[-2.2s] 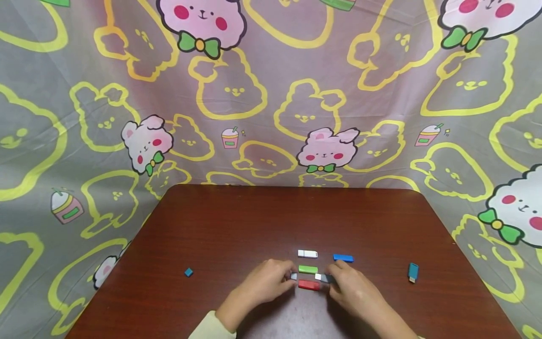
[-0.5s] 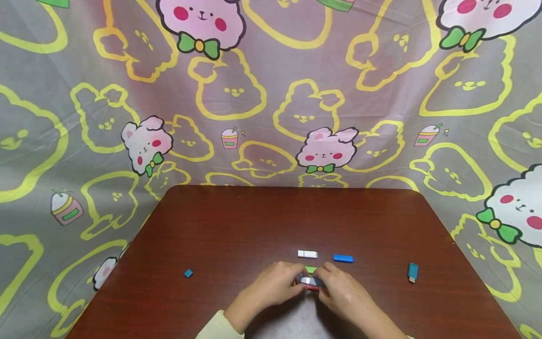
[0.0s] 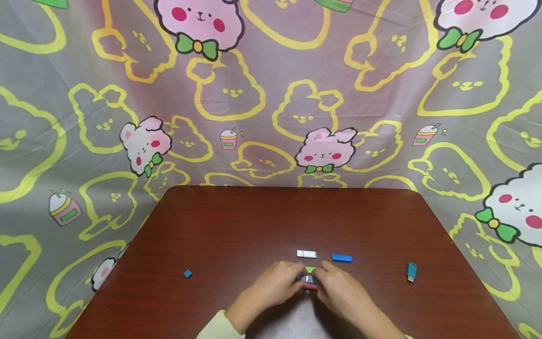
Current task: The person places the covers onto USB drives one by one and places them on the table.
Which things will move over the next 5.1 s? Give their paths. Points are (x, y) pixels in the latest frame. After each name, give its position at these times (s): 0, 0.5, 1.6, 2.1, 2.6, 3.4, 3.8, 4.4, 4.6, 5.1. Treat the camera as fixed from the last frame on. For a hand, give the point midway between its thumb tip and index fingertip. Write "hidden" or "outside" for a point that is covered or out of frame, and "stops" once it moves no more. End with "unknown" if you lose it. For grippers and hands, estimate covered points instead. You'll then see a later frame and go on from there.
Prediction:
gray USB drive: (313, 280) (312, 280) (341, 273) (342, 274) (343, 273) stops
gray USB cap: (303, 279) (305, 279) (334, 272) stops
left hand: (304, 283) (306, 282) (280, 279) (262, 279) (243, 278) (209, 275) (201, 277) (193, 279) stops
right hand: (317, 285) (317, 284) (345, 276) (345, 277) (345, 276) (372, 268) (391, 266) (413, 266) (411, 266) (412, 272)

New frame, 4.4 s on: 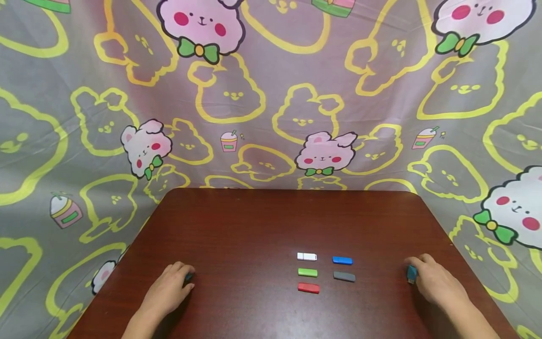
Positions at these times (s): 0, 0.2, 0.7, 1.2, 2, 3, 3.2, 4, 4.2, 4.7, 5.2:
teal USB drive: (412, 273) (412, 273) (406, 271) (400, 267) (367, 272) (338, 280) (333, 282) (318, 286) stops
teal USB cap: (188, 277) (187, 277) (186, 277) (196, 274) (239, 270) (280, 277) (285, 279) (297, 283) (301, 284) (303, 284) (305, 283)
left hand: (193, 281) (191, 280) (189, 280) (199, 276) (242, 273) (282, 280) (287, 282) (300, 285) (303, 285) (306, 286) (309, 287)
right hand: (413, 270) (412, 270) (412, 275) (404, 272) (371, 277) (341, 284) (336, 286) (320, 289) stops

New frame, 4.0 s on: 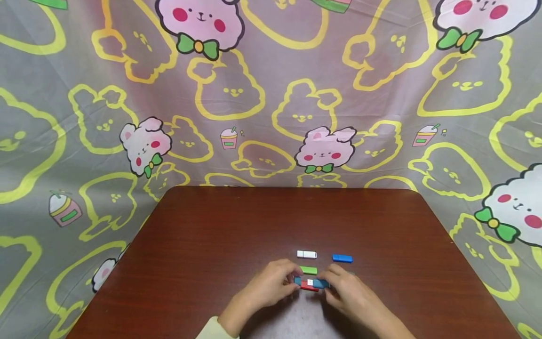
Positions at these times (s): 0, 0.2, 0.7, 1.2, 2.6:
teal USB drive: (318, 283) (316, 283) (316, 283) (316, 283) (343, 285)
teal USB cap: (297, 281) (300, 282) (302, 281) (305, 281) (334, 284)
right hand: (320, 287) (319, 287) (318, 287) (317, 286) (346, 288)

